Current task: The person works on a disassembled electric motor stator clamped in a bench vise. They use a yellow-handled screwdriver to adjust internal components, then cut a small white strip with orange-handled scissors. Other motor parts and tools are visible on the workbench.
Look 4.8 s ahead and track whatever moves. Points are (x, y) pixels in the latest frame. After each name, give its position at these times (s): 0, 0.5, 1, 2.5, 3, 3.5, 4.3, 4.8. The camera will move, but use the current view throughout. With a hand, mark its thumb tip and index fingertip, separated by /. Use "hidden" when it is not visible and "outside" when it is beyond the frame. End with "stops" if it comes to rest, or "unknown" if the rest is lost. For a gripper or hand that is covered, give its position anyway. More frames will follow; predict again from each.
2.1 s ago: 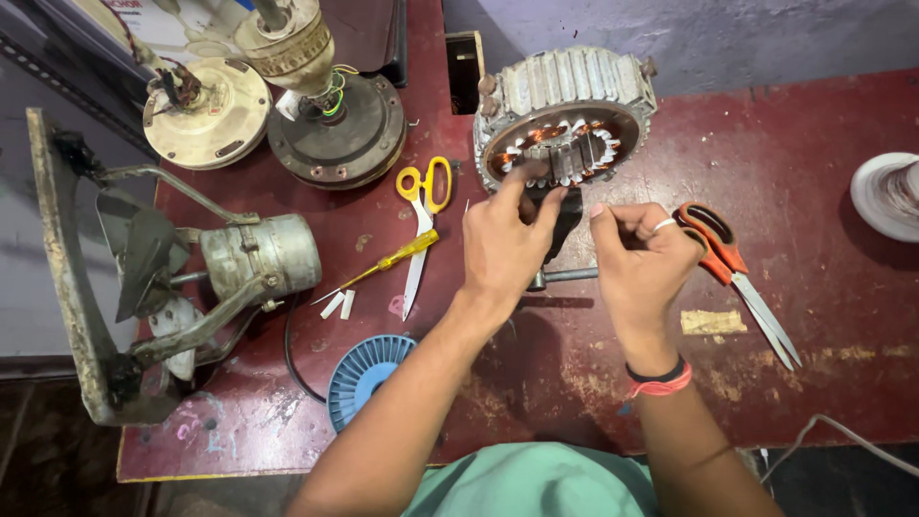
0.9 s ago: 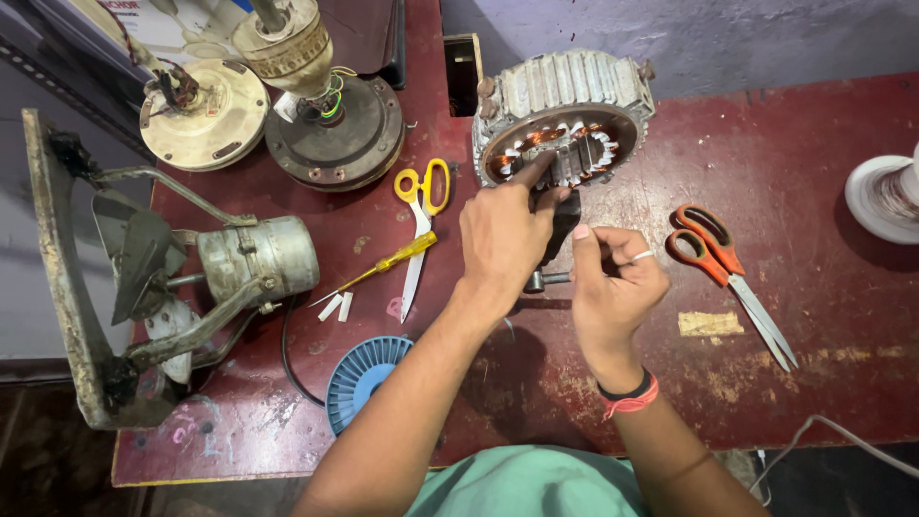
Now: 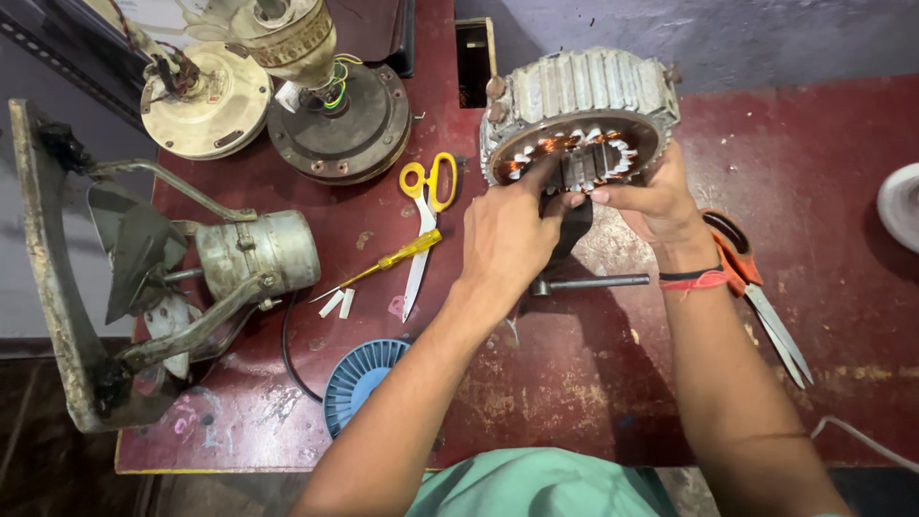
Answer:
left hand: (578, 192)/(559, 147) (576, 192)/(561, 157) (579, 192)/(562, 151) (581, 190)/(560, 137) (572, 193)/(554, 144) (574, 196)/(556, 150) (573, 197)/(551, 143) (425, 109)/(438, 110)
right hand: (597, 197)/(595, 128) (590, 192)/(594, 130) (628, 41)/(611, 48) (624, 55)/(603, 64) (631, 184)/(614, 87) (587, 196)/(589, 126) (623, 213)/(674, 192) (558, 215)/(566, 181)

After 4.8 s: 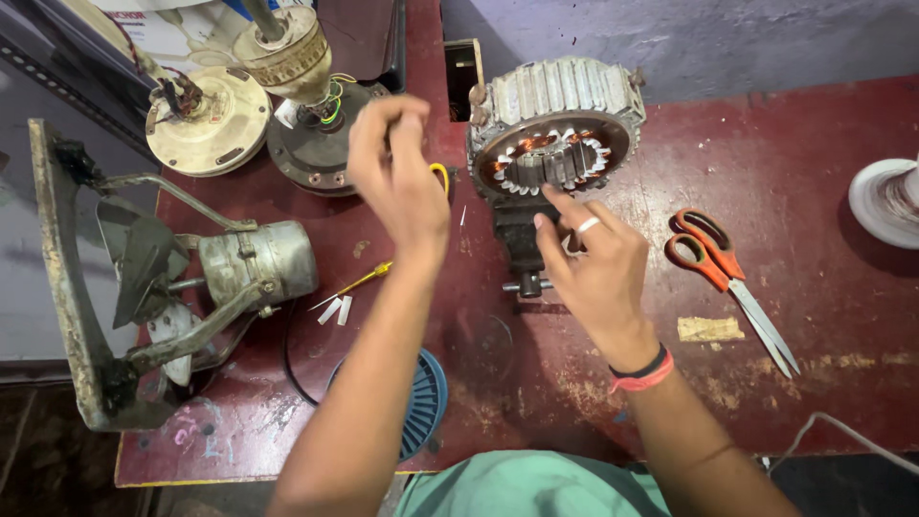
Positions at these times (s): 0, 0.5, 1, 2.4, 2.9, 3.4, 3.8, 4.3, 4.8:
left hand: (414, 122)/(426, 123) (521, 82)/(543, 98) (526, 102)/(542, 118) (530, 107)/(545, 115) (532, 119)/(550, 115) (532, 118)/(551, 113) (527, 117)/(546, 118) (524, 109)/(544, 114) (514, 106)/(533, 122)
right hand: (540, 217)/(546, 186) (525, 228)/(545, 166) (519, 229)/(553, 162) (561, 197)/(569, 199) (572, 195)/(578, 203) (584, 200)/(586, 217) (562, 196)/(658, 107) (575, 195)/(587, 131) (572, 192)/(581, 128)

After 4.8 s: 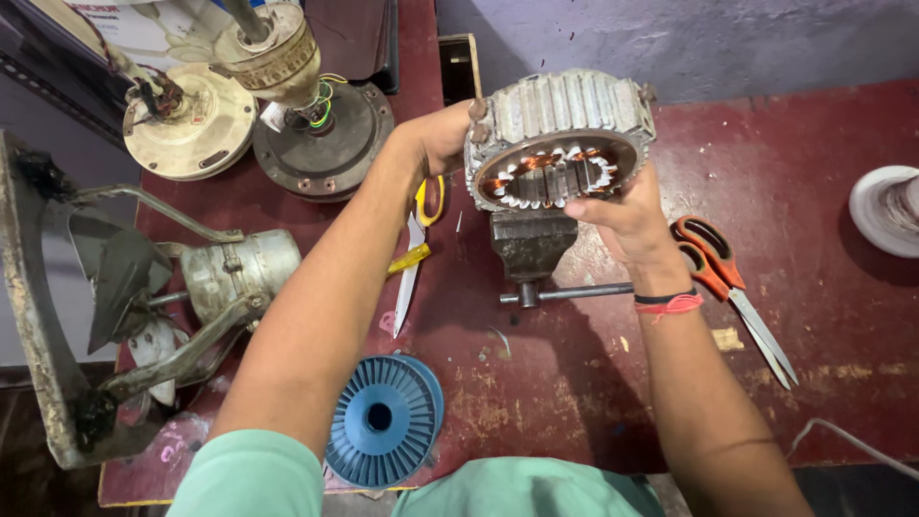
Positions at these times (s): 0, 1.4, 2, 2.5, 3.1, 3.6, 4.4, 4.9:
left hand: (507, 112)/(528, 128) (538, 237)/(548, 217) (538, 236)/(549, 211) (546, 226)/(541, 186) (554, 217)/(542, 184) (543, 230)/(549, 215) stops
right hand: (568, 209)/(579, 141) (555, 213)/(564, 156) (569, 227)/(570, 160) (592, 227)/(614, 203) (575, 222)/(639, 141) (570, 215)/(582, 148) (567, 216)/(568, 161) (566, 219)/(564, 173)

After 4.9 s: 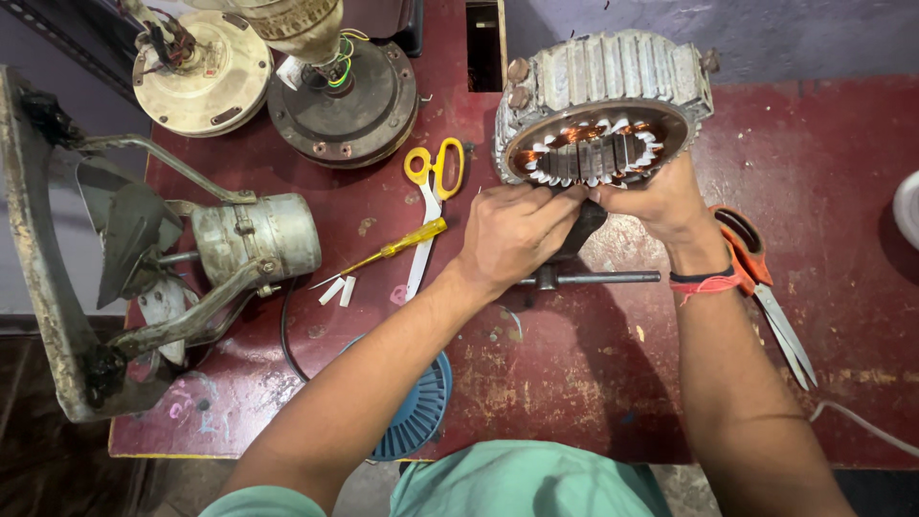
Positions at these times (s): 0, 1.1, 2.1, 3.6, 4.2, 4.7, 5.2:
left hand: (572, 208)/(578, 190) (581, 205)/(583, 187) (579, 205)/(581, 190) (614, 245)/(648, 211) (621, 244)/(639, 204) (606, 227)/(618, 197) (615, 233)/(622, 207)
right hand: (595, 194)/(598, 143) (608, 192)/(610, 117) (627, 215)/(642, 132) (644, 293)/(636, 302) (643, 264)/(650, 265) (679, 167)/(689, 82) (609, 176)/(623, 119)

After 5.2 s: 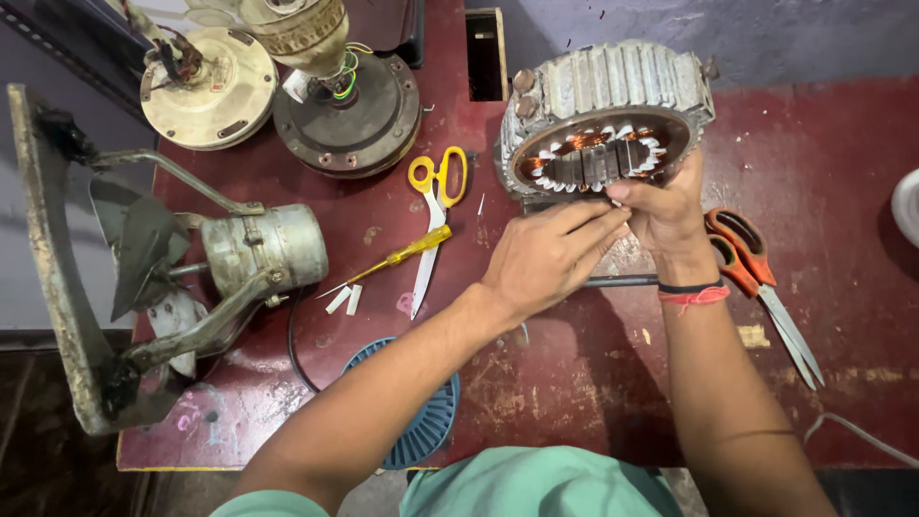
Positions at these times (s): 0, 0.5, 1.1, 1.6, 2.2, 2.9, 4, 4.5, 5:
small white insulation strip: (353, 299) (353, 299) (353, 299) (353, 299) (353, 299) hidden (565, 228) (564, 242) (528, 213)
left hand: (620, 239)/(626, 214) (621, 279)/(632, 259) (586, 221)/(595, 197) (587, 222)/(589, 208) (561, 216)/(565, 209) (369, 292)/(351, 287) (551, 220)/(533, 216) (571, 252)/(574, 238) (519, 214)/(517, 216)
right hand: (613, 184)/(625, 127) (605, 191)/(619, 125) (603, 195)/(611, 127) (605, 200)/(612, 127) (709, 192)/(723, 138) (672, 296)/(674, 298) (577, 256)/(576, 239) (585, 249)/(584, 237) (658, 240)/(661, 224)

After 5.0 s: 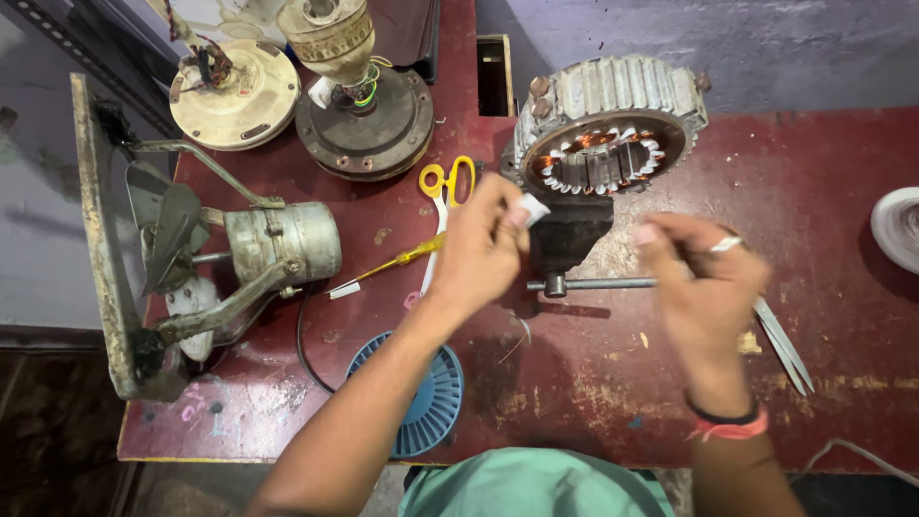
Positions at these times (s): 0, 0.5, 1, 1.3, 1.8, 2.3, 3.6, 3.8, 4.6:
orange-handled scissors: (761, 309) (759, 300) (718, 309) (720, 320) (750, 330) (560, 401) (529, 267) (530, 260) (529, 259)
small white insulation strip: (530, 210) (415, 147) (423, 156) (439, 158) (460, 159) (463, 157) (495, 204) stops
left hand: (523, 206)/(521, 207) (416, 146)/(417, 141) (425, 155)/(427, 154) (442, 157)/(447, 157) (458, 162)/(464, 164) (459, 160)/(465, 164) (494, 205)/(498, 207) (496, 209)/(502, 209) (501, 214)/(505, 213)
right hand: (648, 234)/(651, 220) (699, 266)/(729, 246) (698, 306)/(724, 293) (712, 337)/(728, 310) (722, 317)/(725, 312) (573, 406)/(540, 395) (499, 338)/(524, 254) (498, 325)/(522, 249) (501, 319)/(514, 260)

